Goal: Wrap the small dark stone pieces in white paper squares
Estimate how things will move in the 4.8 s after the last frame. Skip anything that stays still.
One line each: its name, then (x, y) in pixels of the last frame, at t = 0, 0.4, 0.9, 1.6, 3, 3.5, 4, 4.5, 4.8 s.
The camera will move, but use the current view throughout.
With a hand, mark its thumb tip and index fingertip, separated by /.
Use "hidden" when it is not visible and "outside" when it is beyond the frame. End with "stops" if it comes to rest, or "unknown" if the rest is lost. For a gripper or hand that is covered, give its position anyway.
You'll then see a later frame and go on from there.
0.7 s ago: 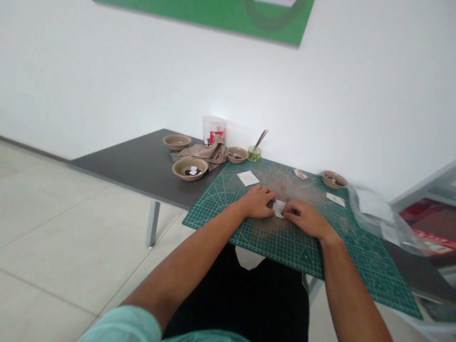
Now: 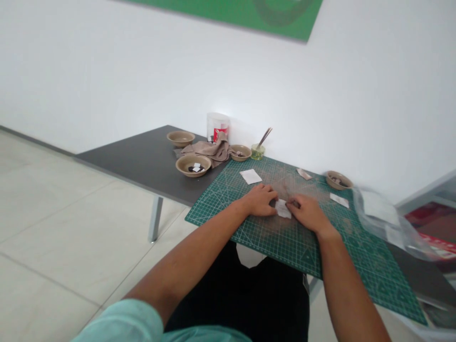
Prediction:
small dark stone piece: (288, 203) (286, 200) (286, 209) (287, 201) (282, 211) (281, 203) (286, 200) (288, 209) (289, 202)

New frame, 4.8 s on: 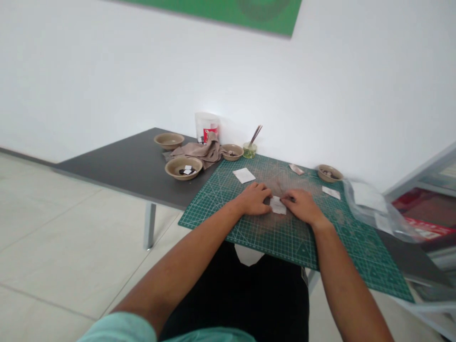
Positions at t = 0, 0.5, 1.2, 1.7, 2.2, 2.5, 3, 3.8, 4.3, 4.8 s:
small dark stone piece: (283, 199) (281, 209) (284, 200) (280, 210) (297, 197) (288, 198) (281, 182) (285, 188) stops
left hand: (271, 210)/(271, 199) (271, 210)/(272, 200) (272, 211)/(272, 199) (271, 211)/(272, 200) (275, 205)/(277, 196) (285, 203)/(286, 197) (278, 186)/(283, 179) (285, 189)/(286, 185) (283, 184)/(281, 189) (285, 192)/(285, 188)
right hand: (282, 202)/(281, 203) (279, 207)/(280, 209) (283, 202)/(283, 204) (280, 208)/(280, 209) (298, 198)/(297, 198) (293, 198)/(292, 199) (286, 181)/(286, 184) (286, 187)/(287, 187) (285, 189)/(285, 189) (285, 190)/(287, 192)

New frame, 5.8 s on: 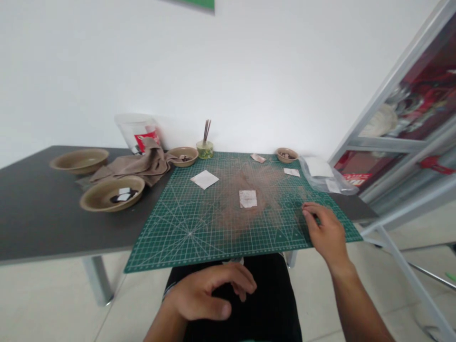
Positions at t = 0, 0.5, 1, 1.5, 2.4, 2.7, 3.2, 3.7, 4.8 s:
small dark stone piece: (304, 207) (296, 210) (254, 172) (249, 169) (252, 174) (251, 175) stops
left hand: (230, 322)/(253, 297) (263, 158)/(265, 157) (246, 169)/(249, 164) (248, 175)/(249, 169) (250, 178)/(251, 171) (251, 180)/(252, 173) (252, 181)/(251, 176) stops
right hand: (303, 215)/(300, 214) (299, 211)/(297, 212) (256, 173)/(255, 172) (252, 167)/(252, 168) (255, 173)/(252, 174) (254, 174)/(252, 175) stops

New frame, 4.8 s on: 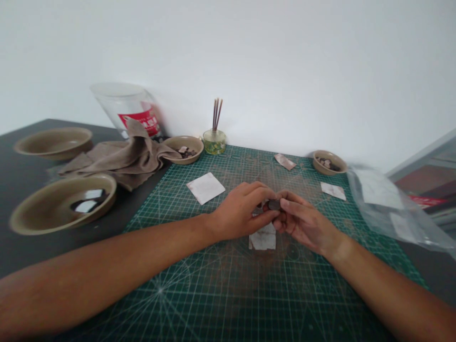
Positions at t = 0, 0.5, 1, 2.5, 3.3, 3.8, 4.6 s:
left hand: (277, 213)/(276, 204) (277, 214)/(276, 204) (276, 214)/(276, 203) (272, 197)/(276, 194) (273, 202)/(276, 200) (270, 200)/(271, 201) (274, 203)/(272, 199)
right hand: (280, 202)/(275, 204) (281, 206)/(276, 201) (282, 207)/(276, 202) (281, 204)/(282, 196) (279, 205)/(280, 194) (278, 208)/(275, 193) (278, 212)/(278, 197)

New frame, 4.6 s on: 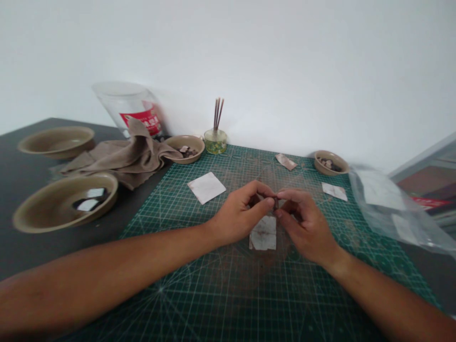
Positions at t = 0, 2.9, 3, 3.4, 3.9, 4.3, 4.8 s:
small dark stone piece: (276, 203) (282, 199) (282, 200) (281, 201) (275, 195) stops
left hand: (275, 203)/(273, 199) (282, 210)/(281, 195) (282, 211)/(281, 196) (282, 212)/(282, 198) (273, 202)/(275, 191) (276, 202)/(277, 190) (276, 204)/(277, 194)

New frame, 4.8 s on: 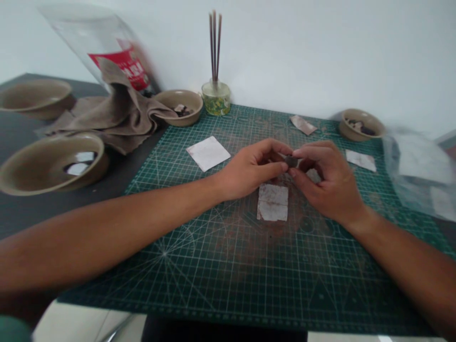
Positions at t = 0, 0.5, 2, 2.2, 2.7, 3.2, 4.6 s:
left hand: (291, 170)/(292, 158) (296, 172)/(287, 160) (292, 169)/(290, 160) (292, 174)/(295, 165) (288, 167)/(292, 163) (289, 173)/(297, 166) (290, 170)/(300, 160)

